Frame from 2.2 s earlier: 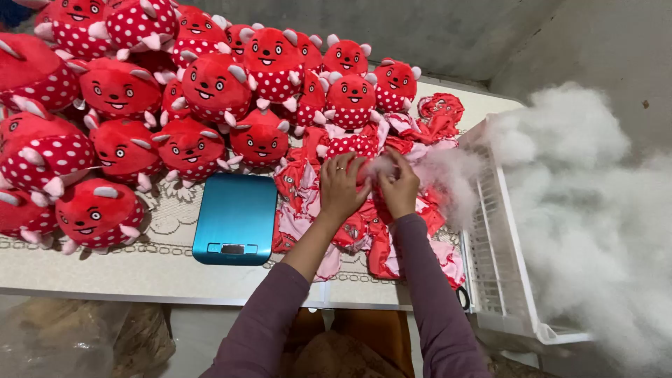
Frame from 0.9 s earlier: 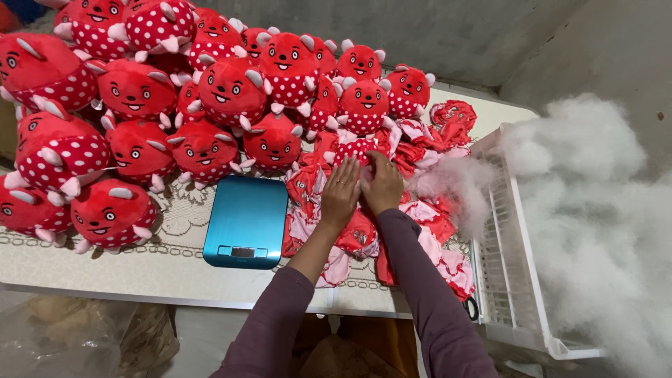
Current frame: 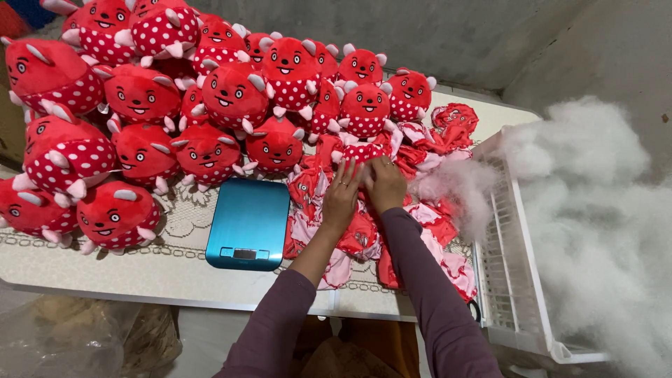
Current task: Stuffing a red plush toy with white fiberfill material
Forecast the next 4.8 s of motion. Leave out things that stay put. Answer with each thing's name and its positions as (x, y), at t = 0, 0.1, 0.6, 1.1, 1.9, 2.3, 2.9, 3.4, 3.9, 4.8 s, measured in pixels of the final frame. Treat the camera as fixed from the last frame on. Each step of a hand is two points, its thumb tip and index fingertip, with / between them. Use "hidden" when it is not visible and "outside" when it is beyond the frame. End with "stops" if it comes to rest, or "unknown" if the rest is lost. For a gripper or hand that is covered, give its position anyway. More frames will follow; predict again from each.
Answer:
red polka-dot plush toy shell: (362, 160) (363, 159) (363, 162) (366, 162) (363, 162) (357, 160) (360, 165) (353, 165) (356, 175) (356, 177)
left hand: (355, 185)/(362, 165) (357, 186)/(365, 166) (354, 185)/(358, 159) (355, 187)/(363, 164) (349, 183)/(356, 158) (352, 186)/(363, 164) (349, 183)/(357, 159) (356, 188)/(359, 167) (346, 185)/(348, 158) (346, 190)/(353, 162)
right hand: (366, 171)/(367, 166) (366, 168)/(370, 166) (369, 175)/(375, 163) (371, 174)/(375, 165) (361, 182)/(363, 171) (365, 164)/(366, 139) (368, 173)/(367, 144) (367, 167)/(357, 138) (363, 181)/(349, 161) (362, 189)/(355, 153)

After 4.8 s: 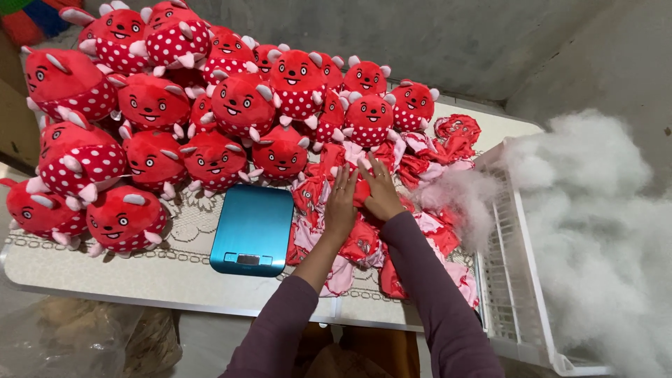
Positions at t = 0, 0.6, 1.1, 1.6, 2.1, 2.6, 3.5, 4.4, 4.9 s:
left hand: (350, 197)/(357, 171) (350, 199)/(361, 176) (363, 196)/(371, 178) (356, 197)/(364, 173) (357, 194)/(359, 180) (357, 202)/(352, 192) (357, 196)/(356, 197) (359, 197)/(362, 176) (358, 198)/(365, 185)
right hand: (365, 197)/(359, 162) (369, 176)/(361, 153) (376, 200)/(373, 161) (377, 195)/(371, 159) (361, 201)/(366, 170) (374, 195)/(372, 176) (373, 200)/(363, 179) (374, 196)/(372, 192) (376, 200)/(371, 187)

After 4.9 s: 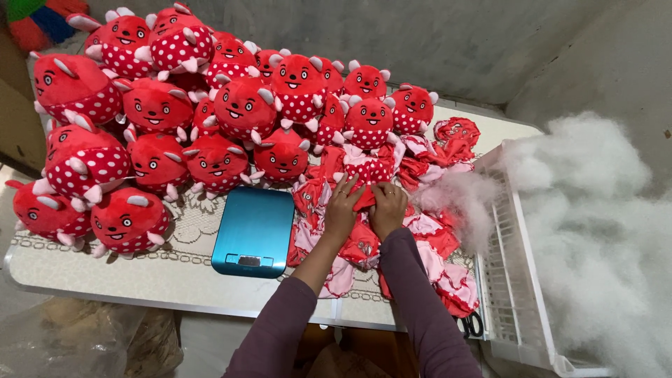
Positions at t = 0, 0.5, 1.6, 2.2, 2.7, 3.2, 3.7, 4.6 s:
left hand: (359, 199)/(366, 186) (356, 198)/(363, 190) (358, 195)/(359, 170) (356, 200)/(363, 175) (354, 195)/(359, 171) (356, 196)/(361, 173) (358, 197)/(363, 177) (348, 198)/(360, 184)
right hand: (377, 201)/(372, 188) (375, 201)/(369, 179) (367, 194)/(366, 186) (372, 177)/(366, 150) (364, 191)/(360, 156) (376, 187)/(364, 146) (365, 215)/(368, 180) (370, 198)/(366, 185)

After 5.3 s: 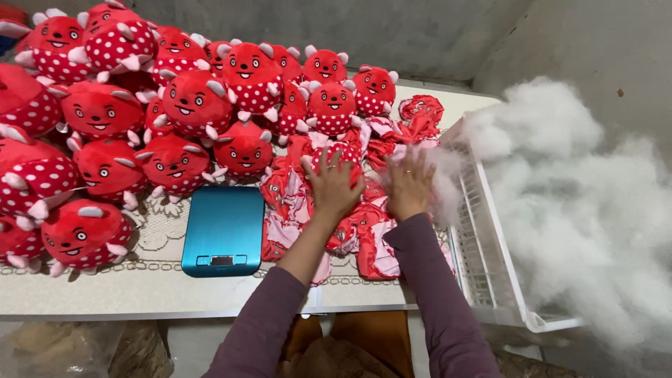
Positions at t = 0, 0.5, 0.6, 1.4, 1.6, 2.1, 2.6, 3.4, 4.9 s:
white fiberfill tuft: hidden hidden hidden (398, 177) (383, 173) (361, 160) (351, 168) (335, 182) hidden
left hand: (359, 179)/(351, 167) (392, 187)/(394, 161) (388, 186)/(388, 178) (388, 179)/(391, 171) (378, 178)/(381, 160) (336, 181)/(331, 146) (335, 182)/(328, 155) (328, 177)/(325, 154) (338, 185)/(341, 165)
right hand: (389, 187)/(387, 155) (396, 184)/(396, 178) (396, 187)/(397, 178) (407, 184)/(412, 169) (382, 176)/(386, 148) (359, 164)/(366, 140) (339, 184)/(324, 167) (334, 183)/(332, 168) (344, 157)/(337, 140)

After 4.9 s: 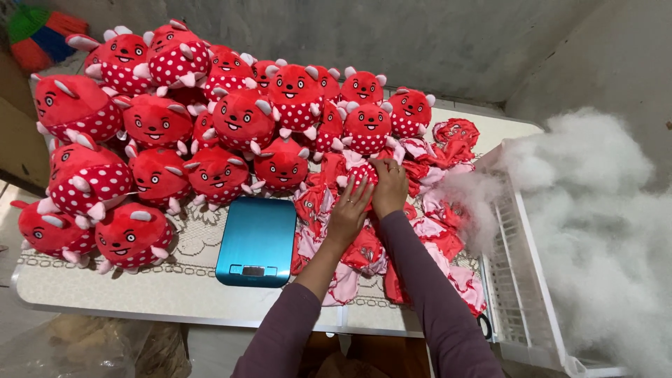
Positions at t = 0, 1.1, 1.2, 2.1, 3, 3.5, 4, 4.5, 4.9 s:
left hand: (369, 205)/(374, 185) (365, 202)/(363, 176) (367, 202)/(363, 177) (358, 202)/(364, 180) (357, 202)/(363, 180) (354, 213)/(353, 172) (358, 206)/(362, 190) (363, 204)/(366, 193) (365, 204)/(364, 190)
right hand: (377, 177)/(370, 160) (371, 195)/(366, 180) (371, 190)/(367, 182) (367, 198)/(362, 181) (364, 200)/(378, 172) (375, 199)/(368, 185) (370, 201)/(375, 178) (372, 202)/(374, 187) (376, 205)/(371, 199)

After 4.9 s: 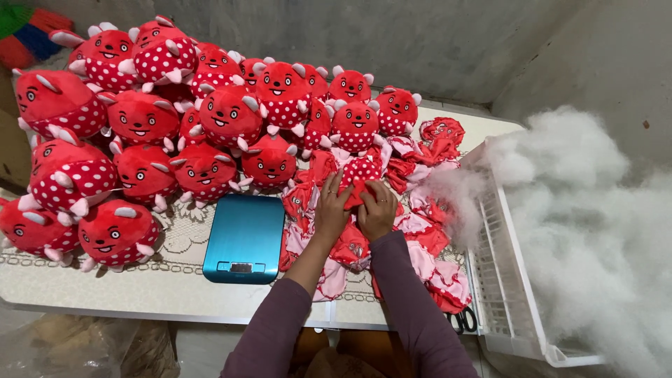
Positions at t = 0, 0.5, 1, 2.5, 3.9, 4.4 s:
right hand: (365, 201)/(360, 194) (358, 204)/(353, 190) (366, 195)/(370, 194) (358, 193)/(356, 161) (366, 190)/(362, 156) (361, 198)/(364, 180)

